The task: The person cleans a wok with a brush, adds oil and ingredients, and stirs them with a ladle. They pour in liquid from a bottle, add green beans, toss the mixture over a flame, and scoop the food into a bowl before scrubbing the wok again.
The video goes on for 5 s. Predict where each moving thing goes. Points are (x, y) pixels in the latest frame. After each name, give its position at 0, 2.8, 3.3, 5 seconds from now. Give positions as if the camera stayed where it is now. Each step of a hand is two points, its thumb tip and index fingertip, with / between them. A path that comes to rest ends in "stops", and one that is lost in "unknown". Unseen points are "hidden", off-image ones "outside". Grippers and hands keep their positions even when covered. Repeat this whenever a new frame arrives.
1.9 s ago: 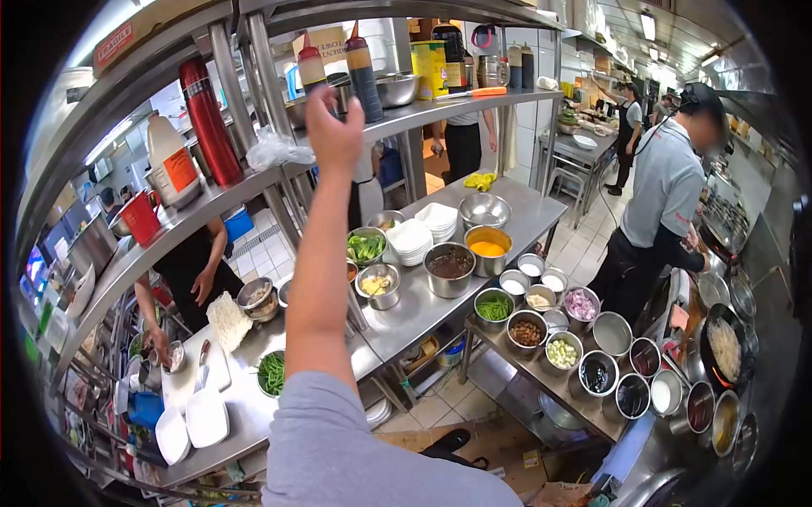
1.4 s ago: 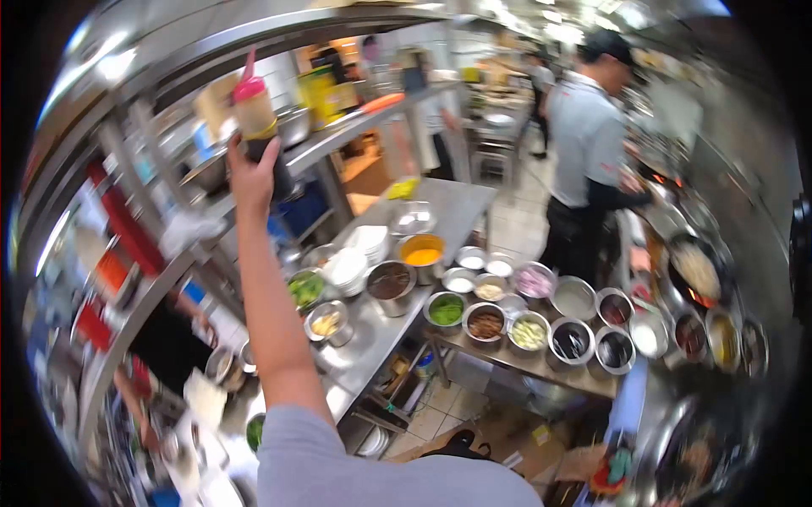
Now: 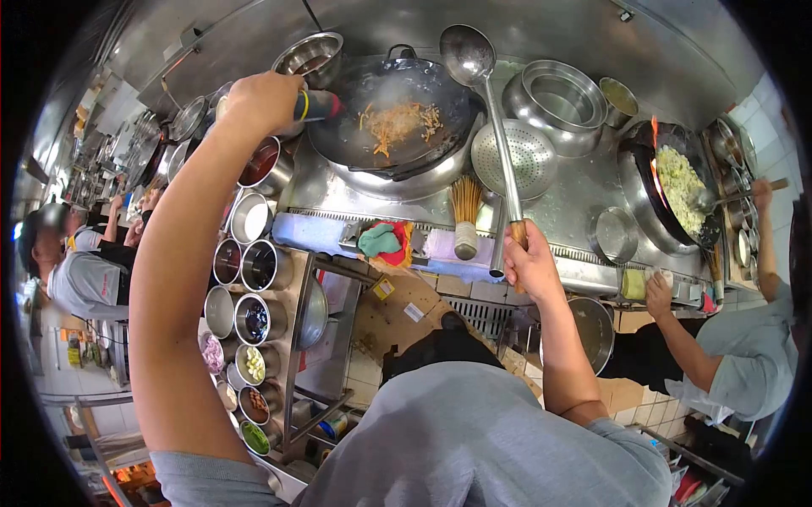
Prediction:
long metal ladle with wooden grip: (496, 124) hidden (434, 87) (380, 96)
shallow metal colander bowl: hidden outside (276, 231) outside
green beans: hidden outside (286, 231) (384, 129)
left hand: (282, 111)/(290, 84) outside (267, 273)/(270, 268) outside
right hand: (504, 236)/(509, 235) (325, 132)/(339, 131) (466, 178)/(463, 170) (403, 128)/(394, 128)

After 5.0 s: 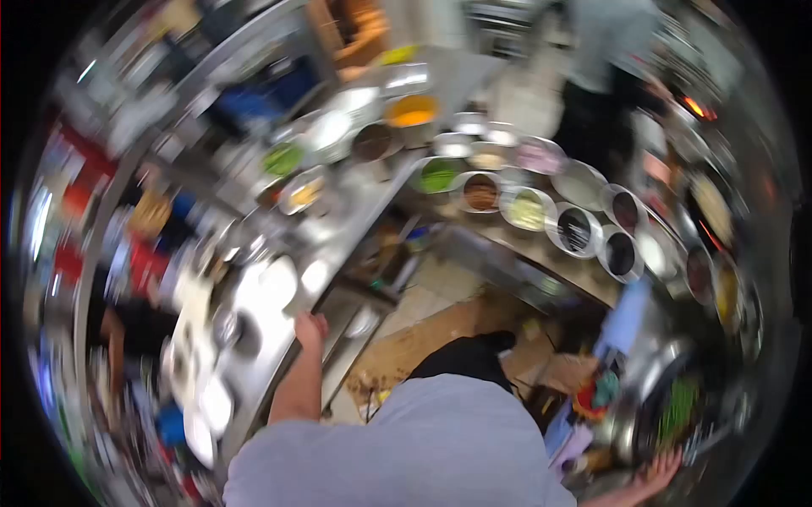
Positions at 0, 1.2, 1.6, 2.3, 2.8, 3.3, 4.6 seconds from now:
long metal ladle with wooden grip: (704, 444) (678, 417) (659, 444) (673, 429) (688, 433) (662, 479) (673, 440)
green cloth: (605, 387) (660, 393) (648, 392) (654, 397) (632, 391) (661, 394) (647, 405)
green beans: (678, 411) (678, 411) (690, 409) (697, 405) (689, 403) (696, 408) (684, 424)
left hand: (302, 312)/(312, 317) (679, 392)/(665, 402) (658, 400)/(654, 402) (664, 401)/(661, 397) (646, 399)/(643, 401) (673, 399)/(664, 403) (656, 408)/(653, 408)
right hand: (678, 455)/(680, 444) (639, 445)/(655, 445) (604, 486)/(630, 482) (631, 461)/(652, 457) (646, 451)/(660, 454) outside (627, 481)/(645, 477)

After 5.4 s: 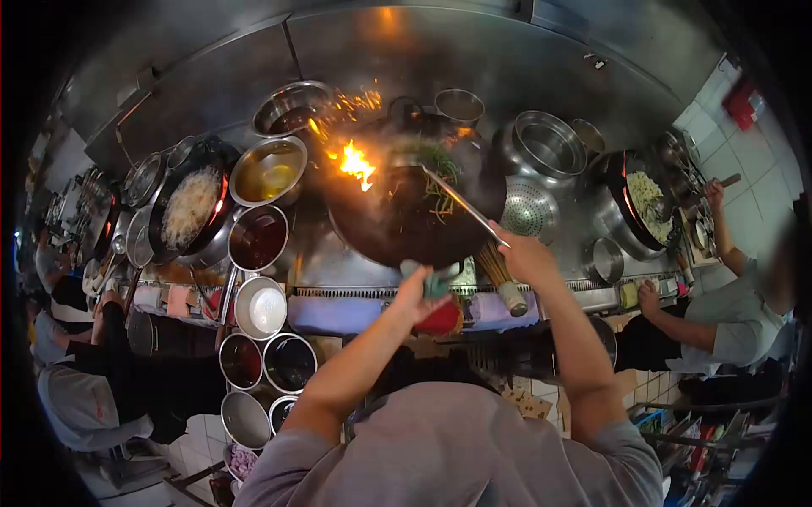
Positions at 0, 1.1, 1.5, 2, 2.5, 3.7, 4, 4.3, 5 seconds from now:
long metal ladle with wooden grip: (457, 198) (445, 179) (459, 214) (463, 199) (501, 272) (462, 210) (486, 256) (467, 204) (456, 192)
black wok: (416, 193) (407, 176) (415, 184) (416, 190) (417, 226) (409, 189) (416, 200) (418, 207) (406, 179)
green cloth: (428, 283) (411, 249) (416, 251) (428, 279) (434, 313) (420, 260) (434, 284) (429, 296) (412, 249)
green beans: (434, 175) (398, 186) (421, 214) (421, 163) (410, 221) (401, 190) (399, 217) (406, 172) (394, 182)
left hand: (430, 266)/(435, 269) (415, 234)/(418, 236) (420, 236)/(422, 240) (433, 267)/(436, 270) (432, 281)/(436, 285) (425, 248)/(428, 252) (431, 264)/(434, 267) (431, 271)/(434, 273) (417, 231)/(419, 236)
right hand: (506, 249)/(495, 221) (448, 215)/(450, 204) (519, 274)/(515, 246) (517, 250)/(508, 225) (576, 307)/(557, 280) (519, 280)/(514, 252) (559, 302)/(544, 274) (519, 269)/(513, 239) (472, 235)/(472, 223)

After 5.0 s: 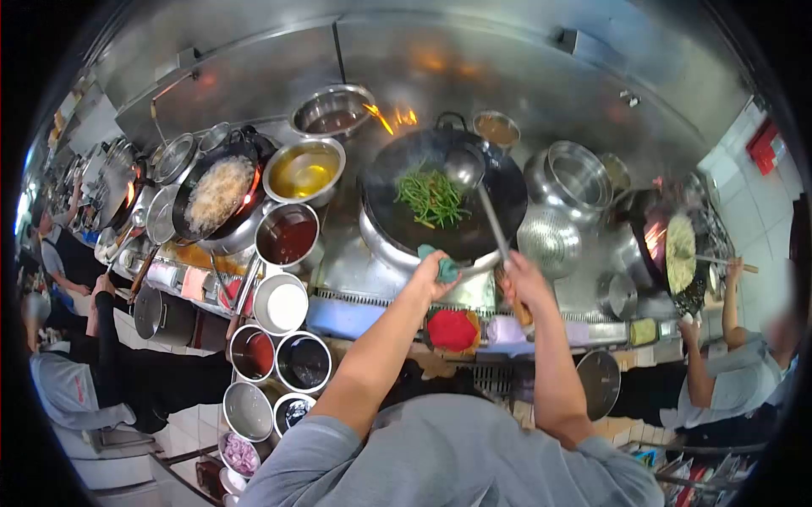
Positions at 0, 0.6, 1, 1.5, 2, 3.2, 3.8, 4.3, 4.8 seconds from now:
long metal ladle with wooden grip: (490, 215) (491, 229) (504, 250) (527, 281) (503, 234) (515, 273) (509, 308) (511, 325) (579, 481)
black wok: (443, 196) (450, 191) (452, 208) (453, 226) (458, 223) (458, 216) (460, 219) (466, 221) (568, 384)
green cloth: (440, 265) (442, 261) (455, 283) (457, 314) (460, 306) (448, 307) (446, 312) (436, 308) (460, 450)
green beans: (431, 198) (452, 217) (443, 224) (446, 219) (437, 215) (468, 217) (467, 238) (472, 240) (585, 369)
left hand: (447, 249)/(448, 253) (449, 252)/(450, 255) (459, 271)/(463, 277) (457, 287)/(458, 289) (462, 288)/(464, 293) (457, 292)/(457, 295) (456, 298)/(459, 301) (446, 293)/(444, 296) (472, 450)/(475, 445)
right hand: (501, 258)/(501, 247) (537, 295)/(536, 271) (566, 302)/(554, 274) (592, 329)/(579, 299) (543, 298)/(544, 274) (546, 336)/(527, 318) (527, 363)/(515, 351) (513, 378)/(510, 372) outside

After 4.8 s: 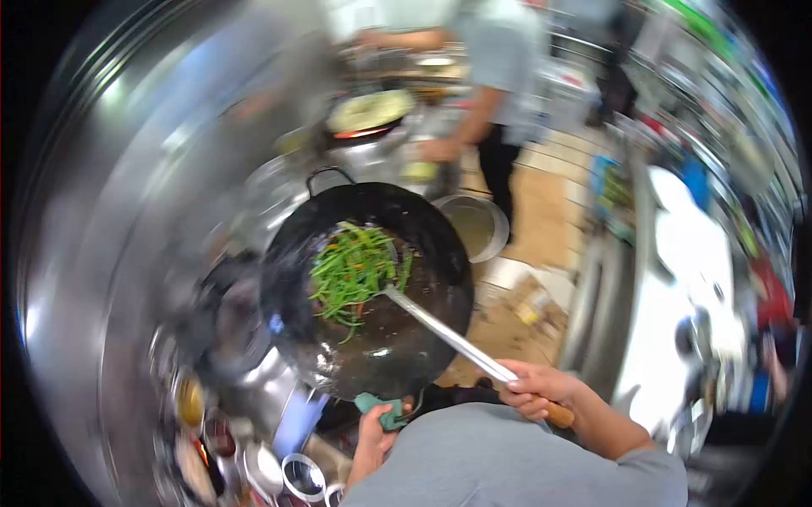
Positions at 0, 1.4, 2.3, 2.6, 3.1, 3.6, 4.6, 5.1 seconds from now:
long metal ladle with wooden grip: (434, 324) (639, 396) (667, 391) (574, 406) (547, 444) (527, 377) (639, 385) (651, 400)
black wok: (368, 289) (540, 319) (548, 356) (556, 353) (530, 361) (528, 342) (519, 330) (515, 349)
green cloth: (383, 411) (463, 328) (481, 356) (505, 361) (477, 369) (454, 371) (456, 342) (452, 355)
green beans: (354, 270) (669, 351) (662, 344) stops
left hand: (386, 401)/(393, 394) (477, 330)/(473, 330) (495, 358)/(491, 360) (520, 360)/(516, 363) (491, 368)/(487, 370) (466, 375)/(470, 370) (470, 343)/(465, 345) (467, 355)/(462, 355)
right hand: (508, 379)/(482, 366) (604, 417)/(612, 411) (614, 428)/(637, 426) (512, 443)/(525, 445) (486, 485)/(503, 483) (493, 401)/(500, 397) (588, 421)/(609, 417) (604, 428)/(618, 425)

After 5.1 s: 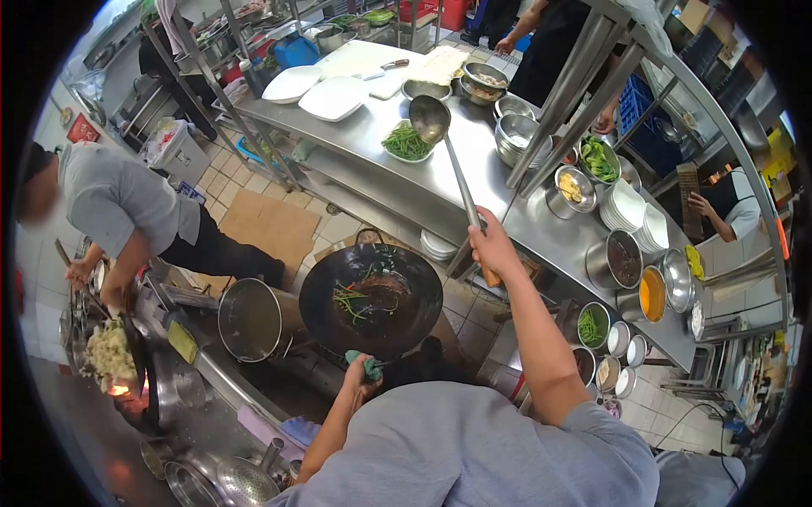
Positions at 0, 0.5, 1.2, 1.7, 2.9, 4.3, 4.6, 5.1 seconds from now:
long metal ladle with wooden grip: (457, 167) (468, 223) (399, 103) (412, 77) (413, 145) (456, 120) (357, 182) outside
black wok: (370, 302) (361, 223) (340, 77) (346, 63) (359, 60) (317, 141) (306, 359) outside
green cloth: (367, 368) (359, 337) (332, 153) (341, 141) (342, 135) (338, 242) (399, 414) outside
left hand: (368, 353)/(368, 357) (364, 323)/(364, 323) (339, 140)/(337, 142) (350, 129)/(346, 129) (348, 124)/(343, 124) (334, 225)/(338, 229) (384, 405)/(390, 403) outside
right hand: (471, 225)/(474, 207) (490, 319)/(493, 290) (451, 149)/(449, 133) (457, 125)/(457, 112) (472, 198)/(471, 179) (512, 209)/(509, 188) (468, 209)/(444, 190) (354, 466)/(325, 467)

